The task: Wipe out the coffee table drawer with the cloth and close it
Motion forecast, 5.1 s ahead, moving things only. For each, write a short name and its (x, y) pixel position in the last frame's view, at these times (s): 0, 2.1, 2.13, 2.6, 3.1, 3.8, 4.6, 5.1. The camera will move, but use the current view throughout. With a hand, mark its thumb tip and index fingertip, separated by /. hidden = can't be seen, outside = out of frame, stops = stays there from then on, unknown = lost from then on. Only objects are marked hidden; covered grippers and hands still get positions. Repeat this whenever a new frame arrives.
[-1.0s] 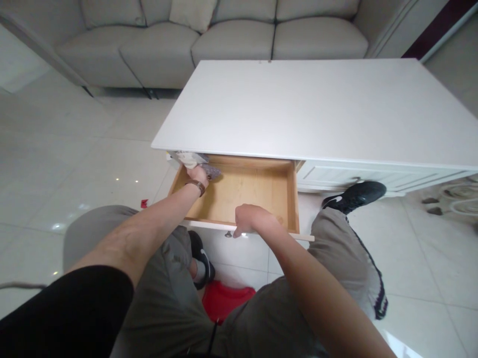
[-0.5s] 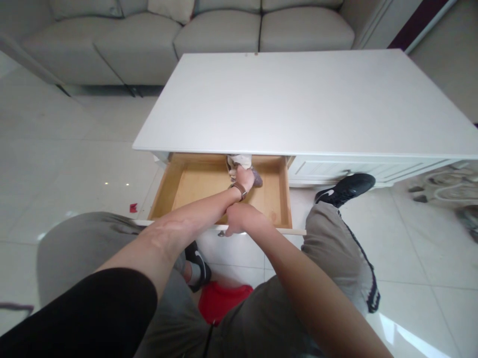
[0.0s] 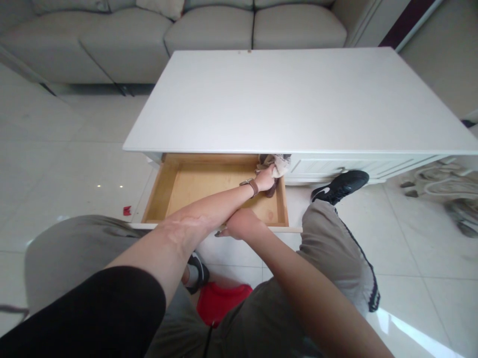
patterned beige and purple cloth: (274, 169) (191, 211) (185, 211) (173, 184) (182, 181) (192, 177) (206, 176) hidden
left hand: (275, 177)/(278, 164) (177, 215)/(174, 219) (174, 212)/(171, 216) (156, 199)/(174, 193) unknown
right hand: (217, 236)/(224, 222) (220, 219)/(225, 224) (222, 218)/(226, 223) (226, 219)/(227, 222) (217, 234)/(226, 230) stops

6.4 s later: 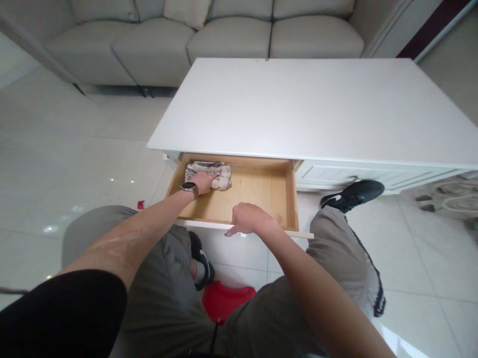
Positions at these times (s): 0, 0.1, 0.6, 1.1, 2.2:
patterned beige and purple cloth: (210, 175) (212, 176) (231, 184) (243, 187) (230, 195)
left hand: (209, 188)/(217, 174) (213, 190)/(220, 176) (229, 196)/(242, 183) (239, 198)/(250, 194) (224, 205)/(226, 202)

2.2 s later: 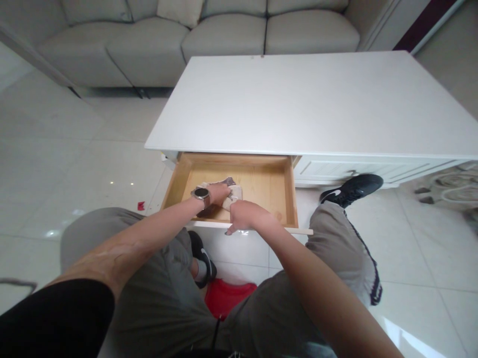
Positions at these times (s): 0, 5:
patterned beige and purple cloth: (229, 193) (219, 212)
left hand: (224, 204)/(225, 200) (210, 216)/(219, 218)
right hand: (229, 236)/(233, 223) (242, 235)/(238, 223)

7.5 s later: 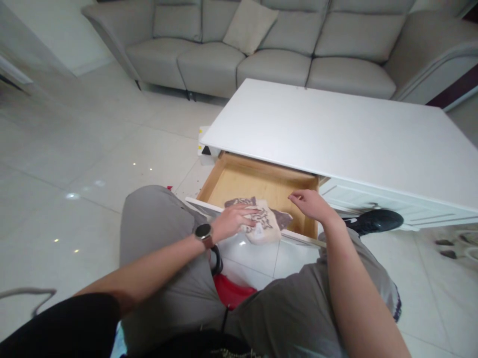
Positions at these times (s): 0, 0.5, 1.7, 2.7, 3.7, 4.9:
patterned beige and purple cloth: (259, 219) (188, 170) (232, 205) (262, 196) (251, 161) (242, 189)
wooden drawer with white front: (259, 196) (257, 194) (260, 179) stops
left hand: (243, 222)/(255, 227) (175, 166)/(179, 159) (242, 190)/(247, 185) (269, 158)/(264, 163) (250, 148)/(259, 140) (203, 175)/(211, 177)
right hand: (290, 197)/(288, 202) (280, 230)/(271, 228) (236, 210)/(248, 213) (287, 169)/(290, 153) (267, 147)/(291, 132) (247, 188)/(243, 181)

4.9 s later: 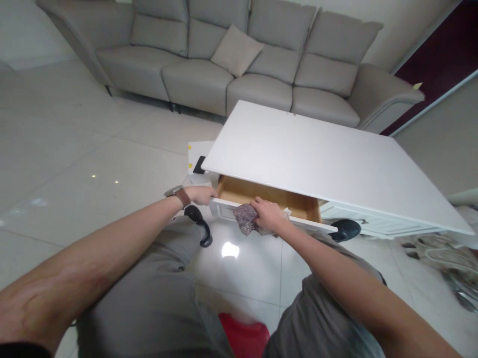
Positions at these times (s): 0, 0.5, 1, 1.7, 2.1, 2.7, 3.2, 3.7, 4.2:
patterned beige and purple cloth: (252, 218) (211, 210) (318, 236) (312, 239) (332, 239) (331, 225) (275, 214) (271, 214) (257, 202)
left hand: (208, 205)/(215, 205) (209, 202)/(211, 204) (219, 202)/(215, 203) (216, 200)/(214, 204) (215, 199)/(215, 204) (214, 202)/(216, 205) (213, 201)/(216, 205) (221, 196)/(225, 198) (265, 229)/(275, 202)
right hand: (258, 218)/(252, 210) (222, 209)/(217, 200) (328, 235)/(321, 226) (321, 238)/(324, 240) (342, 228)/(343, 231) (328, 225)/(320, 218) (276, 214)/(264, 202) (276, 214)/(278, 208) (264, 217)/(263, 206)

